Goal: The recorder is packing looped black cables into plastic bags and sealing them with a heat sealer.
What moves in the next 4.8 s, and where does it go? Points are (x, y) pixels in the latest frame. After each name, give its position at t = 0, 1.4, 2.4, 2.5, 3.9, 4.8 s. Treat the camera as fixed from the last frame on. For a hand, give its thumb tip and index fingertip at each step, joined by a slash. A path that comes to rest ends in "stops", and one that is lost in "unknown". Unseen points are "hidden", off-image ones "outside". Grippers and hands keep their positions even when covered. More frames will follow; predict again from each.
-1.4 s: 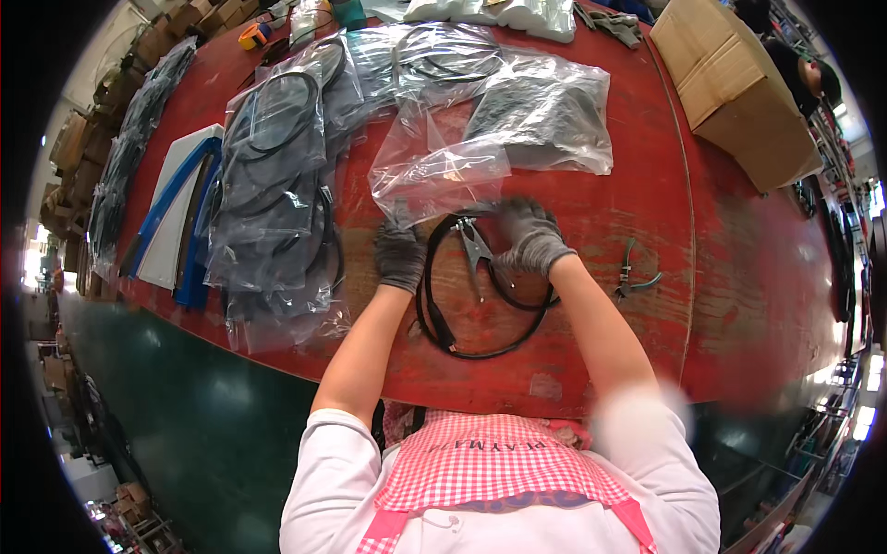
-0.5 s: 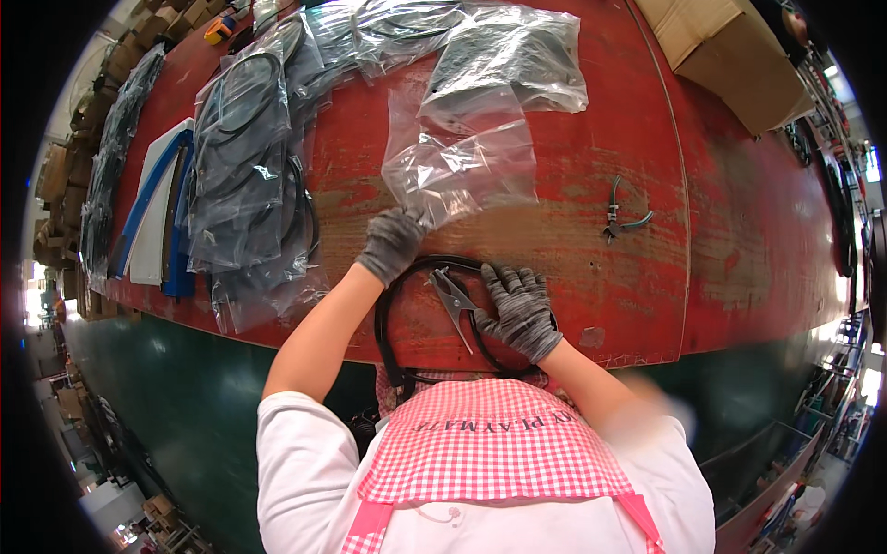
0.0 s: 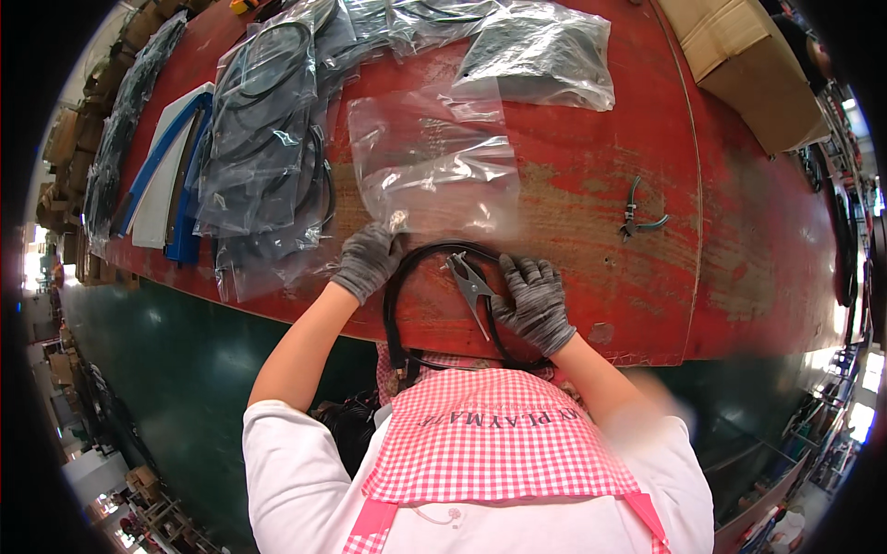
looped black cable with metal clamp: (455, 307) (465, 289) (474, 249) (473, 247) (487, 242) (512, 324)
clear plastic bag: (434, 163) (448, 166) (433, 138) (433, 136) (435, 142) (505, 225)
left hand: (394, 238)/(389, 231) (399, 252)/(401, 230) (432, 199)/(402, 191) (433, 197)/(403, 189) (396, 217)/(386, 208) (438, 297)/(456, 303)
right hand: (499, 298)/(510, 255) (519, 238)/(519, 230) (486, 174)/(499, 157) (484, 174)/(497, 157) (483, 166)/(486, 153) (565, 289)/(555, 299)

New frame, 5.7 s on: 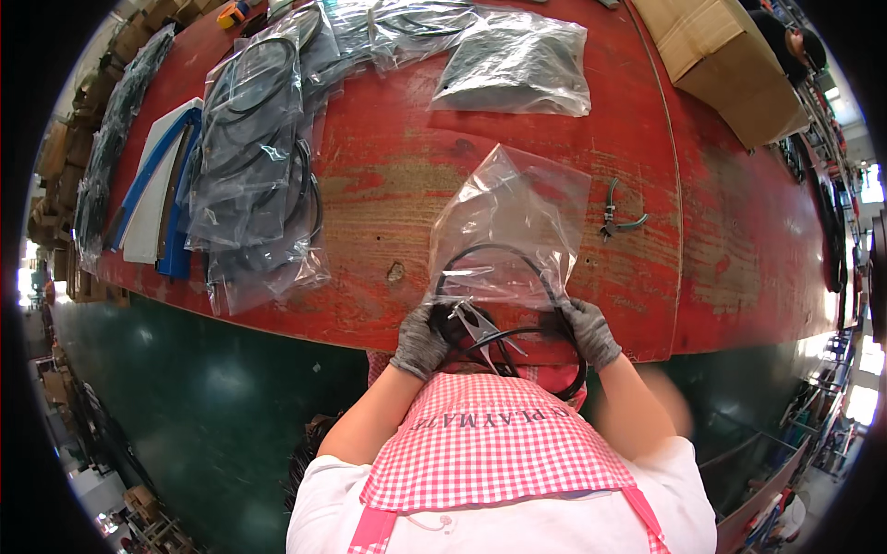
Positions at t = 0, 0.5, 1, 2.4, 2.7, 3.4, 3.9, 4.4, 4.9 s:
looped black cable with metal clamp: (506, 316) (501, 315) (496, 304) (466, 277) (467, 276) (468, 275) (475, 275) (463, 253) (457, 249)
clear plastic bag: (507, 229) (492, 223) (486, 212) (464, 209) (462, 206) (473, 194) (491, 203) (464, 192) (445, 197)
left hand: (438, 296)/(450, 293) (439, 307)/(437, 295) (441, 282)/(429, 292) (399, 272)/(393, 262) (415, 268)/(408, 262) (424, 234)/(415, 231) (449, 233)/(442, 232) (436, 272)/(432, 267) (390, 278)/(370, 270)
right hand: (561, 300)/(550, 302) (559, 293)/(562, 280) (526, 280)/(534, 270) (522, 288)/(525, 275) (508, 261)/(504, 236) (478, 249)/(478, 233) (453, 277)/(442, 265) (472, 196)/(462, 177) (506, 297)/(520, 269)

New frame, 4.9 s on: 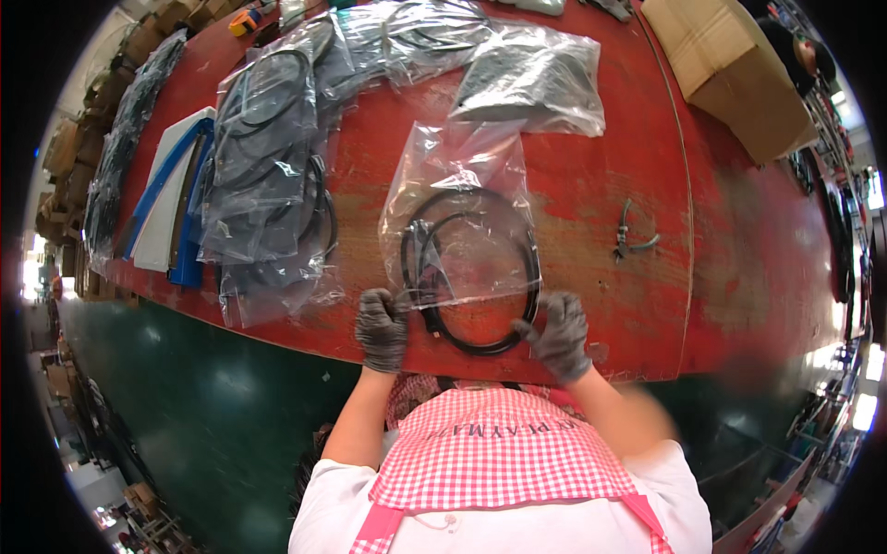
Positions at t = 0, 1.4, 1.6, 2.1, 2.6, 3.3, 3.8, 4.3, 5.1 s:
looped black cable with metal clamp: (470, 270) (394, 168) (406, 144) (410, 140) (448, 229) (448, 229) (460, 228) (240, 405) (197, 259)
clear plastic bag: (457, 215) (401, 161) (399, 132) (410, 140) (458, 242) (458, 242) (465, 239) (237, 397) (201, 261)
left hand: (402, 297)/(383, 289) (210, 204)/(217, 190) (209, 153)/(216, 153) (282, 198)/(280, 184) (468, 388)/(473, 368) (349, 298)/(334, 281) (367, 307)/(360, 292) (217, 394)/(249, 406) (158, 249)/(162, 253)
right hand: (517, 318)/(532, 291) (565, 93)/(555, 95) (546, 56)/(538, 55) (530, 62)/(527, 60) (561, 323)/(556, 323) (470, 330)/(446, 359) (493, 301)/(489, 316) (121, 430)/(142, 442) (192, 286)/(202, 295)

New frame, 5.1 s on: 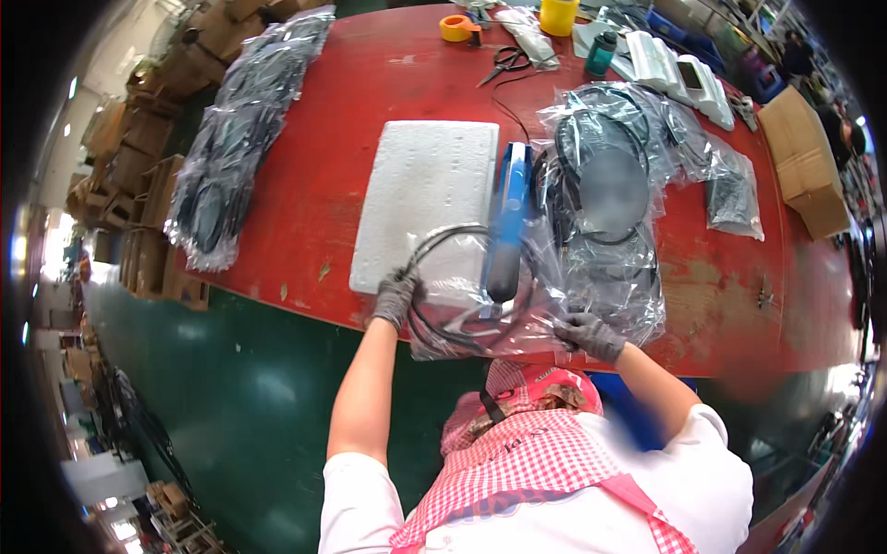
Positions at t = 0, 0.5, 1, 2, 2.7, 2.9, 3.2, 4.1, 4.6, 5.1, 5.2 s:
looped black cable with metal clamp: (468, 287) (452, 229) (455, 225) (464, 217) (457, 215) (449, 221) (451, 220) (339, 219) (323, 249) stops
clear plastic bag: (482, 291) (464, 235) (465, 226) (471, 217) (464, 213) (457, 221) (458, 219) (348, 208) (323, 240) stops
blue heat sealer: (507, 229) (507, 229) (514, 218) (514, 208) (515, 212) (511, 213) (514, 219) (522, 233) stops
bagged black cable: (604, 177) (604, 177) (604, 177) (604, 177) (604, 177) (604, 177) (604, 177) (606, 164) (588, 120) (367, 267) (380, 279)
left hand: (414, 269)/(414, 273) (412, 193)/(411, 199) (415, 202)/(410, 207) (433, 240)/(417, 234) (425, 232)/(430, 235) (414, 237)/(422, 238) (416, 235)/(420, 235) (330, 246)/(334, 246) (367, 289)/(365, 295) (353, 236)/(384, 244) (358, 251)/(381, 259)
right hand: (555, 327)/(560, 335) (539, 283)/(546, 288) (492, 290)/(512, 263) (492, 288)/(497, 264) (493, 290)/(493, 275) (491, 294)/(489, 278) (490, 296)/(489, 283) (605, 225)/(597, 230) (625, 135)/(623, 145) (434, 328)/(455, 328) (441, 360)/(459, 360)

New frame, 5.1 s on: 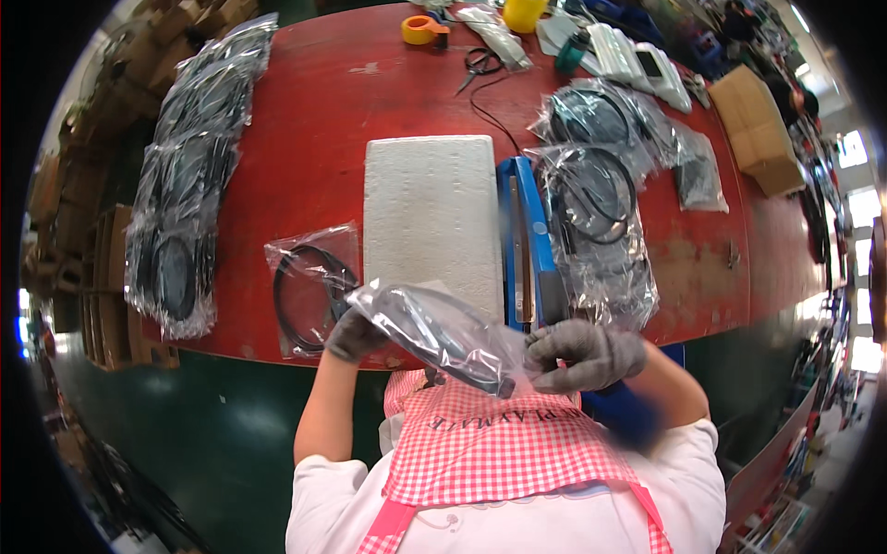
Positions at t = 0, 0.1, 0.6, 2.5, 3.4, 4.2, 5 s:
bagged black cable: (441, 337) (448, 338) (490, 280) (454, 241) (406, 248) (307, 289) (307, 289)
bagged black cable: (592, 201) (592, 201) (592, 201) (592, 201) (596, 203) (601, 166) (476, 250)
left hand: (371, 287)/(401, 286) (374, 299)/(396, 300) (422, 282)/(426, 281) (466, 286)/(471, 291) (386, 287)/(386, 290) (360, 264)/(375, 267) (421, 230)/(423, 233)
right hand: (543, 384)/(555, 377) (533, 402)/(543, 396) (547, 364)/(548, 366) (518, 316)/(526, 286) (596, 262)/(594, 270) (636, 147)/(620, 150) (551, 301)/(551, 303)

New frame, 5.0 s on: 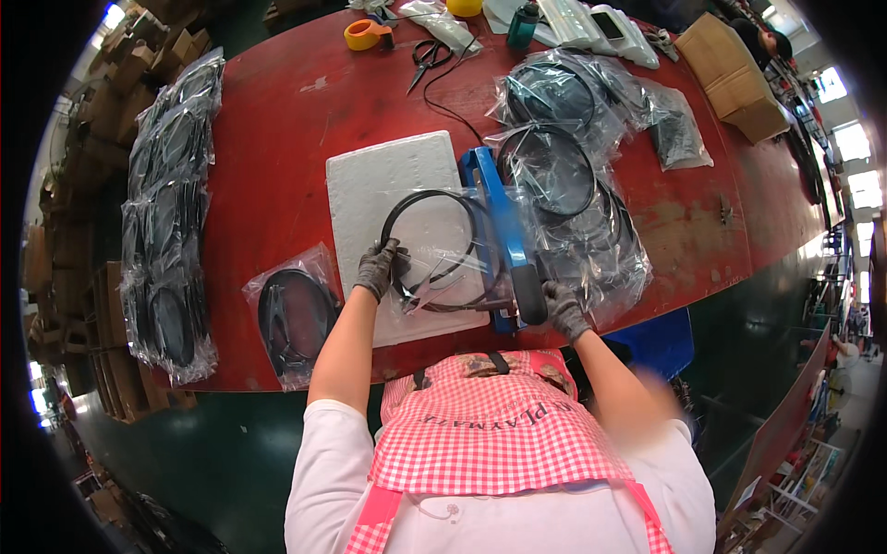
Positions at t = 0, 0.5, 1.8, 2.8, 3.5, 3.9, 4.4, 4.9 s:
blue heat sealer: (503, 235) (488, 228) (485, 240) (500, 236) (500, 236) (500, 236) (487, 229) (485, 220)
bagged black cable: (446, 252) (423, 245) (417, 247) (296, 323) stops
bagged black cable: (547, 177) (547, 177) (547, 177) (541, 141) (437, 295) (439, 240) (428, 248) (430, 242)
left hand: (392, 241)/(395, 243) (377, 241)/(378, 243) (412, 281)/(413, 273) (325, 345)/(335, 349) (390, 289)/(395, 287) (390, 247)/(389, 241) (382, 269)/(382, 264) (432, 293)/(439, 294)
right hand: (534, 289)/(535, 291) (496, 307)/(505, 274) (508, 284)/(512, 265) (544, 133)/(541, 141) (516, 350)/(516, 355) (537, 265)/(540, 261) (499, 308)/(502, 276) (502, 304)/(504, 274)

